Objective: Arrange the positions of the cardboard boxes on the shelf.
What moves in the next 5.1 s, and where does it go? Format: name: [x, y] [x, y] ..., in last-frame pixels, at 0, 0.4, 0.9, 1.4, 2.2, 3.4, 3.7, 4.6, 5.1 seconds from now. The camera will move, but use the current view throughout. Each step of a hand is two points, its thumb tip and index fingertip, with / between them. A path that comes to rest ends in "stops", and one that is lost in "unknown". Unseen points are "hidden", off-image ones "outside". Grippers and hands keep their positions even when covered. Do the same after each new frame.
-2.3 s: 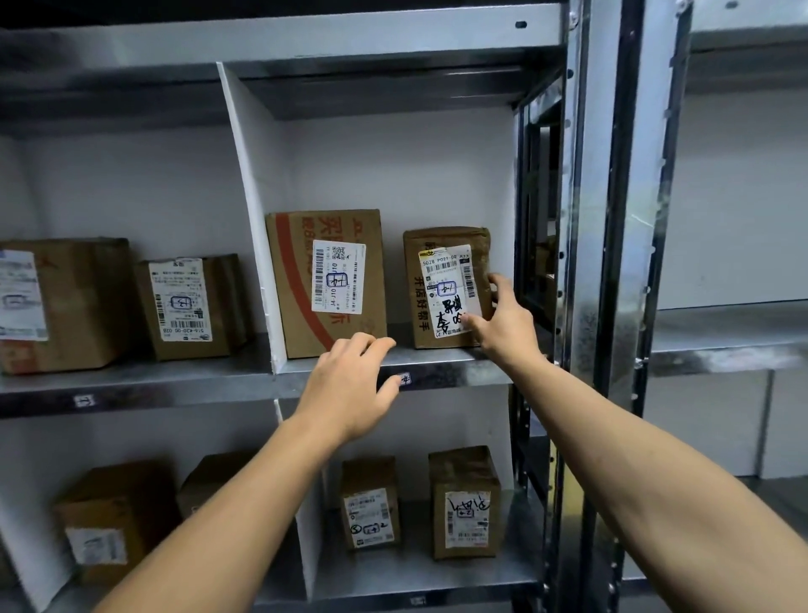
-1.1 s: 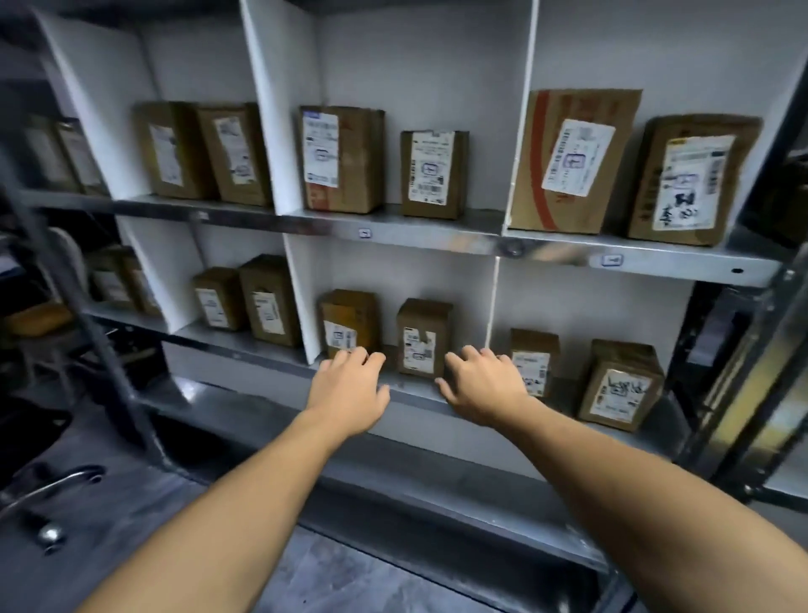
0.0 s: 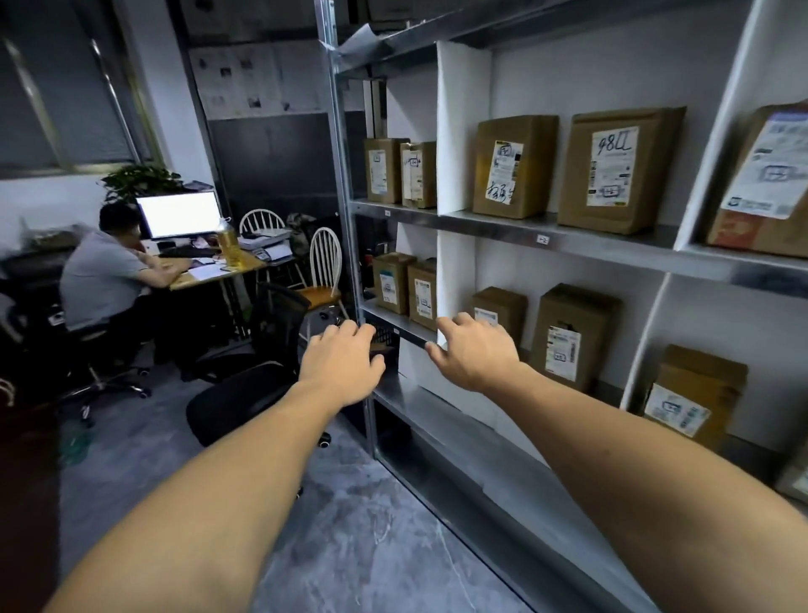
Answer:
left hand: [380, 351]/[370, 327] [364, 282]/[356, 267] [365, 223]/[361, 208] [375, 164]/[375, 147] [389, 147]/[391, 132] [381, 148]/[381, 133] [381, 155]/[381, 140] [469, 172]/[474, 150] [488, 163]/[484, 138]
right hand: [427, 341]/[442, 330] [408, 264]/[419, 258] [386, 206]/[393, 198] [390, 153]/[401, 139] [411, 165]/[420, 141] [403, 158]/[415, 141] [402, 164]/[412, 148] [505, 188]/[525, 167] [508, 161]/[530, 133]

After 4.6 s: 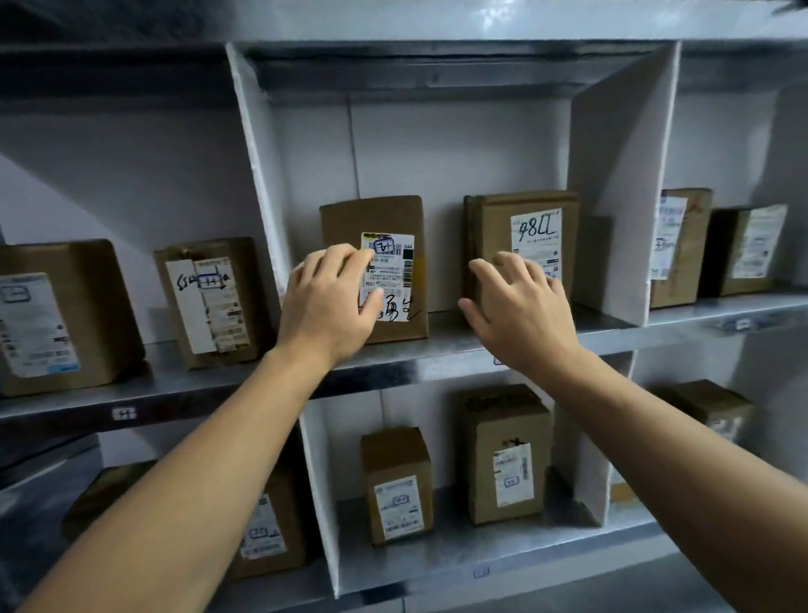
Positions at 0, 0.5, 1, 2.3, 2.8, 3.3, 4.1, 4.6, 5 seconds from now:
left hand: [378, 289]/[365, 250] [365, 267]/[338, 230] [362, 275]/[336, 236] [526, 272]/[508, 225] [525, 271]/[503, 225] [568, 316]/[550, 279] [784, 291]/[761, 254] [765, 253]/[740, 220] [749, 255]/[720, 224]
right hand: [465, 303]/[479, 268] [403, 261]/[421, 219] [404, 264]/[422, 227] [564, 260]/[581, 224] [570, 263]/[587, 228] [619, 316]/[620, 290] [802, 288]/[797, 261] [789, 241]/[792, 216] [780, 242]/[779, 221]

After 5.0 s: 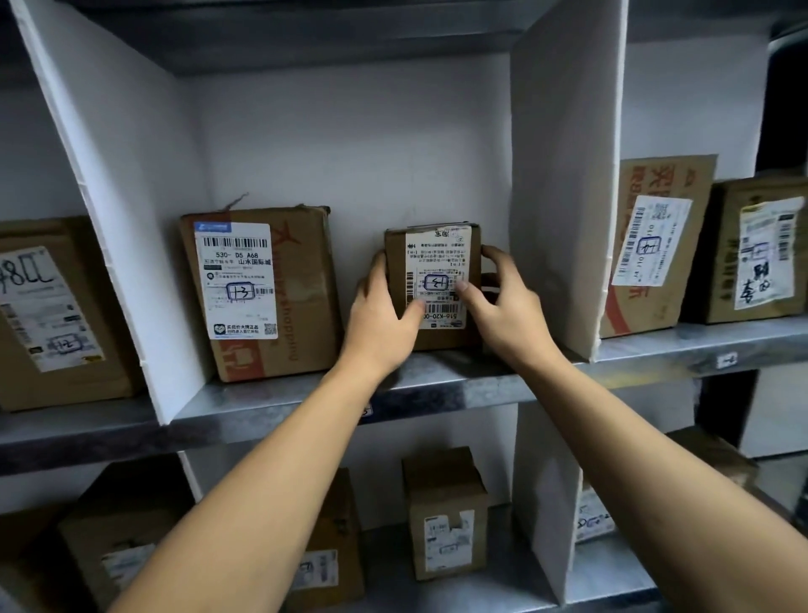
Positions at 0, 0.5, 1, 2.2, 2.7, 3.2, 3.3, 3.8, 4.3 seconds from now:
small cardboard box with large white label: [434, 287] [455, 287] stops
left hand: [421, 298]/[389, 251] [441, 300]/[404, 246] [310, 319]/[286, 271] [254, 360]/[218, 308] [370, 412]/[355, 349] [655, 410]/[630, 336] [714, 383]/[688, 311] [788, 301]/[748, 247] [774, 298]/[737, 250]
right hand: [459, 279]/[479, 245] [478, 283]/[505, 247] [368, 296]/[383, 252] [327, 335]/[346, 284] [474, 413]/[482, 367] [740, 420]/[748, 368] [785, 391]/[794, 342] outside outside

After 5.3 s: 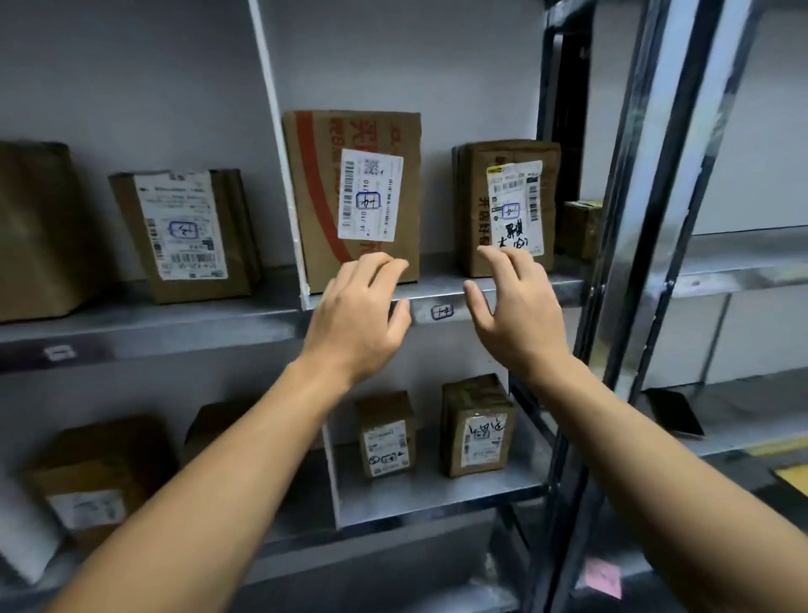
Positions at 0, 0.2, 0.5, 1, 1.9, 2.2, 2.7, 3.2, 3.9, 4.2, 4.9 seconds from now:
left hand: [402, 302]/[399, 264] [307, 356]/[306, 314] [51, 512]/[55, 458] outside outside outside outside outside outside outside outside
right hand: [468, 284]/[482, 254] [377, 344]/[394, 314] [168, 484]/[193, 434] outside outside outside outside outside outside outside outside

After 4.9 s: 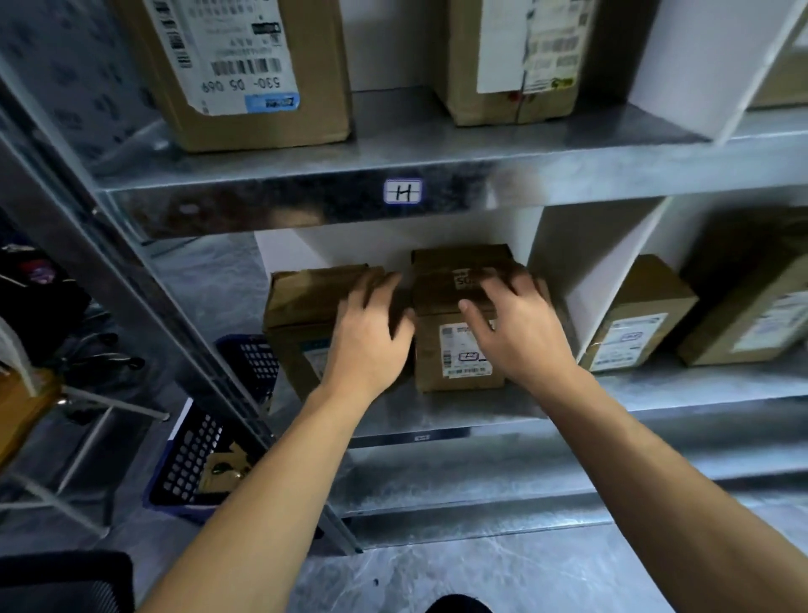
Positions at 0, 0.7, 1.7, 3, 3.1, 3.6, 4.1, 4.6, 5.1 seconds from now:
small plain cardboard box with white label: [638, 316] [638, 316] [638, 316] [638, 316] [624, 310] [620, 310] [610, 317] [614, 315] [602, 317]
left hand: [409, 309]/[396, 270] [453, 309]/[440, 278] [504, 402]/[506, 365] [647, 308]/[627, 270] [641, 310]/[621, 276] [638, 307]/[625, 275] [628, 315]/[615, 281] [650, 301]/[630, 268] [748, 272]/[737, 239]
right hand: [465, 305]/[480, 288] [504, 304]/[512, 286] [566, 413]/[573, 382] [689, 296]/[686, 267] [682, 295]/[676, 270] [681, 302]/[670, 282] [677, 304]/[666, 282] [700, 302]/[687, 277] outside

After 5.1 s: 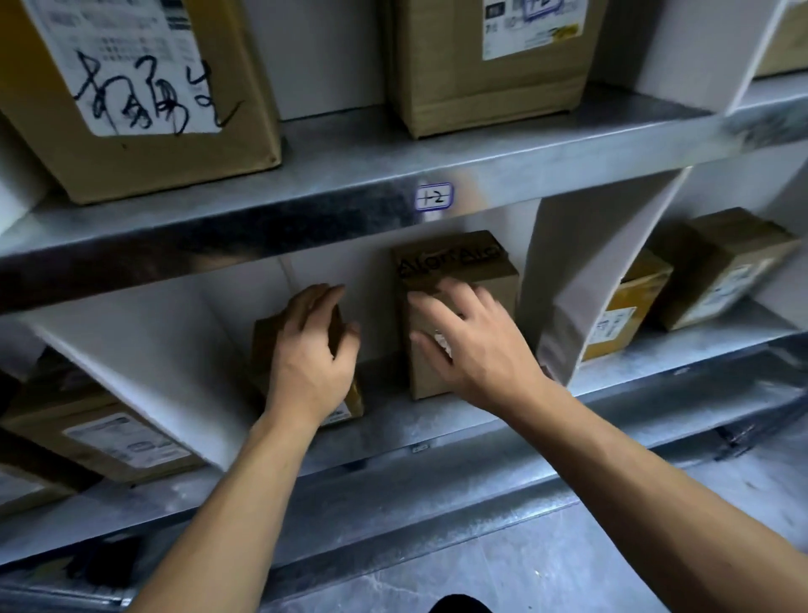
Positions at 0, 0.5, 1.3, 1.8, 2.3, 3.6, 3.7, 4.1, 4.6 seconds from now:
tall cardboard box with black lettering on top: [454, 313] [453, 315] [475, 313] stops
small yellow-taped cardboard box: [627, 307] [627, 307] [627, 307] [627, 307] [627, 307] [630, 292] [626, 291] [643, 291] [646, 295]
left hand: [348, 324]/[339, 289] [429, 298]/[417, 261] [454, 294]/[438, 264] [452, 329]/[435, 291] [486, 462]/[466, 407] [630, 285]/[594, 260] [626, 287]/[592, 262] [643, 287]/[615, 264] [646, 285]/[612, 262]
right hand: [417, 331]/[417, 297] [499, 291]/[502, 253] [516, 280]/[515, 255] [523, 328]/[522, 295] [576, 444]/[568, 398] [658, 270]/[639, 246] [655, 270]/[634, 252] [675, 279]/[655, 259] [676, 276]/[655, 255]

